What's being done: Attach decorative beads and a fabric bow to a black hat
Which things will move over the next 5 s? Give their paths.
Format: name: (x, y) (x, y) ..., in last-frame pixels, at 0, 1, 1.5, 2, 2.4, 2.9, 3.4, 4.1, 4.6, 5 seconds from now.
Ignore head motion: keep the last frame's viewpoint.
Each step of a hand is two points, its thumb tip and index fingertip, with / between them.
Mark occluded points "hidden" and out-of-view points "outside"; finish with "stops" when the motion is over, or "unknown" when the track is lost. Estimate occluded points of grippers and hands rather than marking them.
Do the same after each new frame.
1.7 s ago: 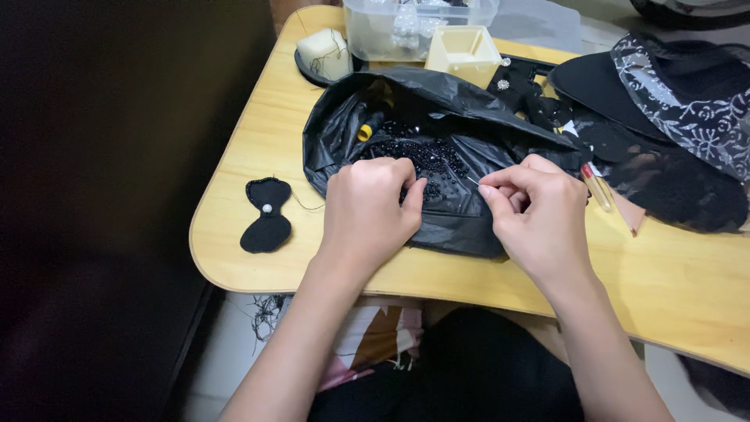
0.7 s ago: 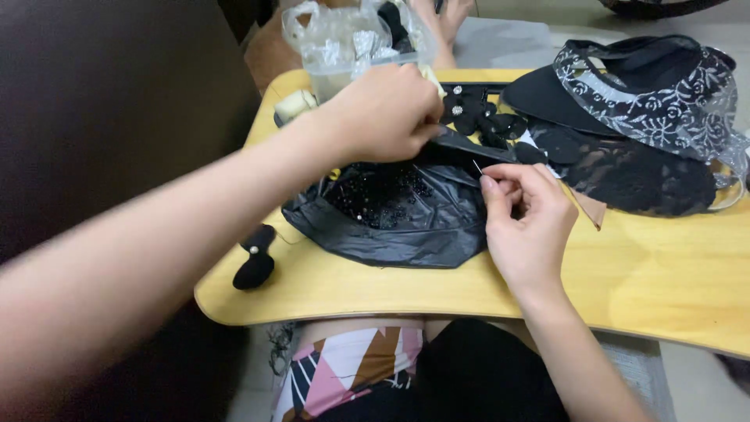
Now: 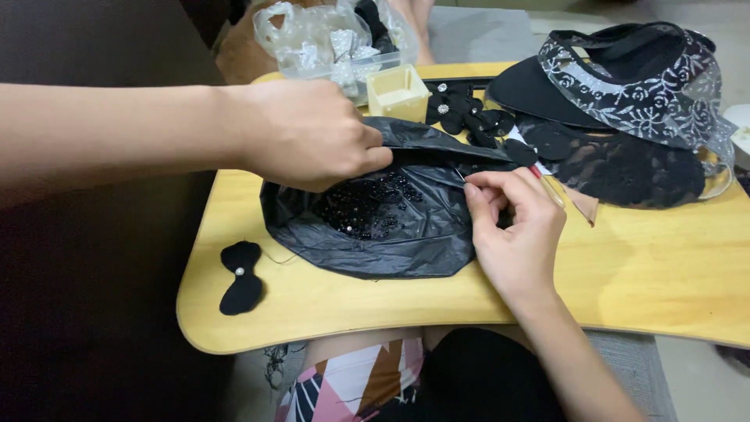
threaded sewing needle: (461, 176) (464, 170) hidden hidden hidden (392, 196) (391, 180) (377, 214) (389, 197) (390, 198)
left hand: (352, 159)/(355, 153) (427, 199)/(397, 200) (437, 141)/(427, 171) (372, 163)/(353, 212) (393, 204)/(374, 234) (364, 193)/(335, 179) (375, 171)/(352, 156) (378, 221)/(364, 221) (393, 202)/(377, 192) (353, 194)/(335, 170)
right hand: (473, 184)/(468, 186) (474, 176)/(471, 175) (422, 162)/(428, 155) (393, 171)/(399, 172) (383, 184)/(380, 182) (397, 187)/(395, 208) (398, 186)/(394, 208) (392, 189)/(375, 210) (400, 188)/(386, 208) (390, 194)/(382, 204)

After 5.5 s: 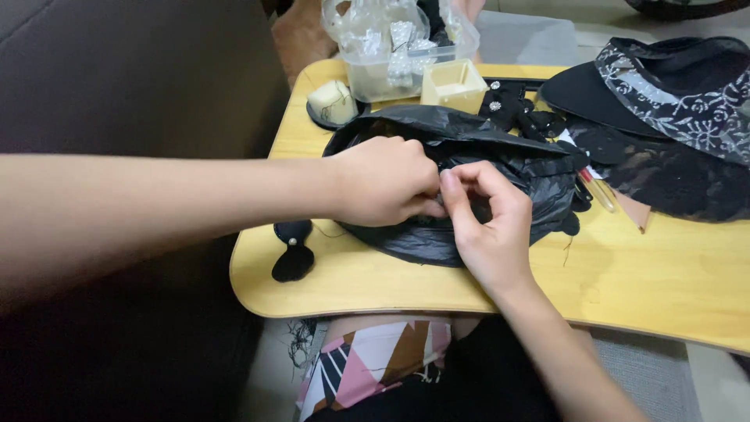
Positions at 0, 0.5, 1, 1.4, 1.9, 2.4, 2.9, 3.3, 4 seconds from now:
threaded sewing needle: (446, 183) (447, 185) (448, 178) (446, 178) (449, 176) (444, 179) (503, 164) hidden hidden
left hand: (438, 205)/(417, 200) (443, 199)/(418, 192) (401, 166)/(379, 152) (394, 217)/(371, 200) (407, 173)/(394, 153) (395, 191)/(380, 185) (406, 194)/(390, 184) (377, 184)/(358, 169) (405, 181)/(391, 174)
right hand: (451, 170)/(441, 183) (462, 170)/(448, 188) (477, 161)/(469, 188) (474, 162)/(466, 187) (477, 160)/(467, 188) (473, 160)/(460, 182) (529, 155)/(509, 170) (512, 155)/(497, 173) (502, 168)/(514, 158)

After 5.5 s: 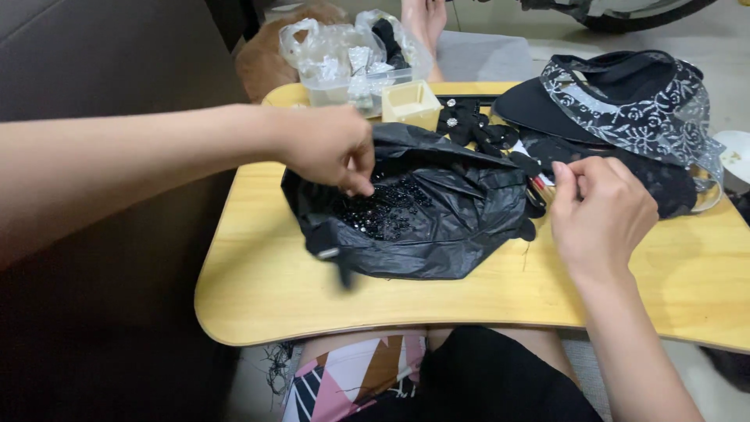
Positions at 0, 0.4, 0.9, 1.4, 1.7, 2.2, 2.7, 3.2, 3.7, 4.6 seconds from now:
black fabric bow with pearl center: (332, 254) (386, 234) (409, 249) (393, 249) (397, 221) (446, 213) (461, 220) (447, 225) (451, 232) (455, 236)
threaded sewing needle: hidden hidden hidden (435, 197) (449, 206) (450, 199) (452, 192) (453, 184) (452, 187) (452, 194)
left hand: (368, 195)/(354, 193) (378, 206)/(361, 211) (426, 198)/(415, 210) (433, 219)/(433, 224) (426, 214)/(435, 203) (458, 199)/(465, 188) (476, 190)/(473, 184) (444, 184)/(448, 185) (451, 187)/(448, 195) (452, 201)/(451, 202)
right hand: (562, 165)/(567, 179) (583, 177)/(589, 191) (428, 181)/(420, 169) (443, 202)/(439, 203) (456, 206)/(455, 201) (472, 194)/(474, 183) (480, 186)/(485, 176) (462, 190)/(462, 184) (459, 197)/(462, 187) (461, 195)/(463, 191)

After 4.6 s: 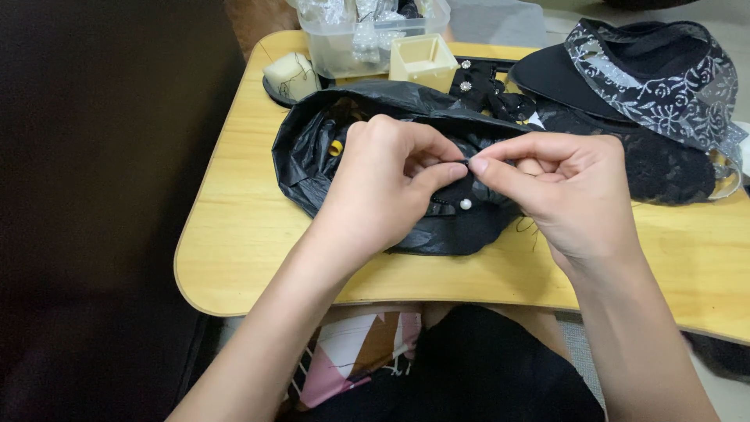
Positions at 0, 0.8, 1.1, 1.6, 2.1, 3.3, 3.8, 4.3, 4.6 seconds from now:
black fabric bow with pearl center: (465, 207) (453, 207) (386, 184) (243, 148) (239, 139) (410, 179) (406, 183) (412, 186) (424, 191)
threaded sewing needle: (464, 161) (463, 159) (487, 152) (530, 141) hidden (412, 143) (404, 147) (415, 152) (415, 141)
left hand: (465, 168)/(463, 169) (447, 166)/(452, 176) (371, 142)/(377, 149) (207, 129)/(217, 118) (201, 124)/(205, 112) (390, 142)/(392, 144) (387, 144)/(392, 147) (398, 147)/(403, 147) (407, 154)/(415, 152)
right hand: (475, 162)/(477, 159) (472, 165)/(476, 160) (495, 157)/(499, 157) (532, 149)/(534, 151) (609, 151)/(634, 185) (420, 159)/(399, 156) (413, 164)/(398, 160) (422, 160)/(411, 171) (423, 149)/(428, 148)

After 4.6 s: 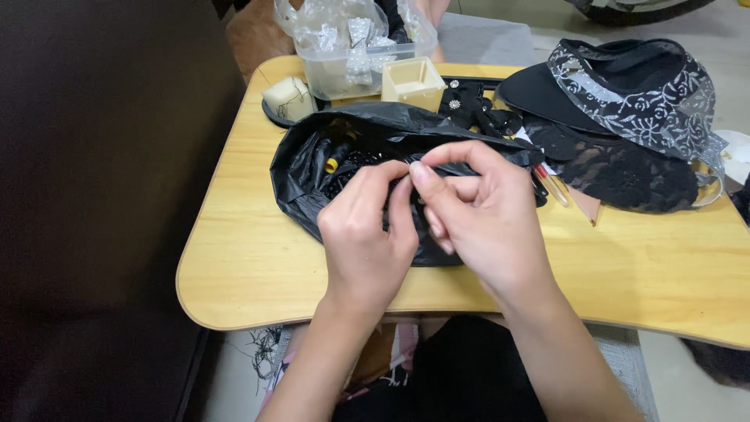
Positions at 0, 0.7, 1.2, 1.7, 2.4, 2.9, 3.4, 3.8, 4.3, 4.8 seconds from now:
black fabric bow with pearl center: (418, 209) (425, 207) (326, 178) (359, 212) (433, 215) (431, 217) (421, 216) stops
threaded sewing needle: (409, 162) hidden hidden hidden (451, 176) (453, 183) (444, 182) (460, 177) (457, 183) (456, 186)
left hand: (401, 175)/(408, 173) (424, 179)/(433, 175) (314, 139)/(317, 141) (361, 173)/(365, 174) (446, 190)/(449, 184) (449, 188)/(442, 195) (439, 183)/(433, 197) (440, 193)/(439, 202) (443, 196)/(442, 202) (447, 198)/(444, 207)
right hand: (417, 169)/(422, 168) (436, 171)/(435, 158) (612, 127)/(597, 147) (454, 175)/(452, 160) (452, 192)/(450, 192) (454, 198)/(457, 203) (444, 198)/(447, 205) (470, 173)/(469, 174) (467, 171)/(466, 176) (463, 177)/(464, 184)

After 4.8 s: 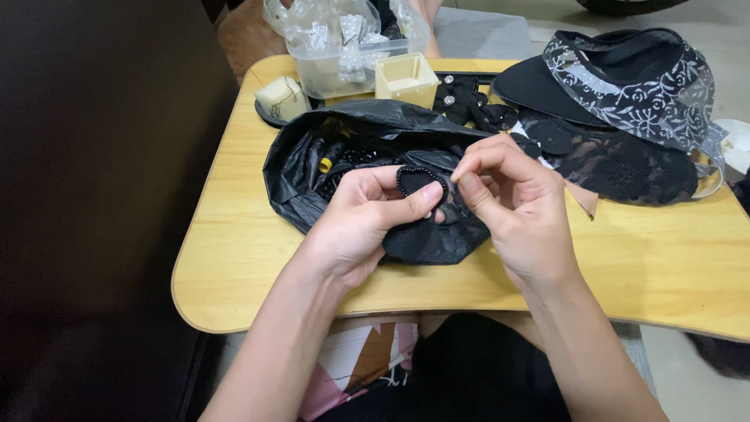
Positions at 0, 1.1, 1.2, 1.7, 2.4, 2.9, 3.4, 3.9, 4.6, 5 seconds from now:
black fabric bow with pearl center: (416, 217) (404, 217) (407, 219) (402, 194) (219, 188) (278, 188) (390, 216) (391, 218) (393, 216) (403, 192)
threaded sewing needle: (449, 182) (444, 187) (442, 188) (407, 168) hidden hidden (430, 182) (433, 185) (426, 184) (422, 156)
left hand: (440, 194)/(436, 203) (433, 191)/(424, 206) (436, 194)/(431, 203) (422, 185)/(415, 196) (239, 179)/(228, 193) (276, 159)/(282, 148) (419, 192)/(426, 201) (423, 198)/(428, 211) (425, 195)/(434, 203) (419, 159)/(414, 160)
right hand: (456, 172)/(456, 179) (455, 187)/(454, 186) (451, 183)/(453, 188) (415, 171)/(417, 179) (612, 110)/(604, 128) (580, 125)/(573, 141) (442, 170)/(442, 175) (445, 173)/(443, 176) (436, 178)/(433, 181) (429, 175)/(434, 180)

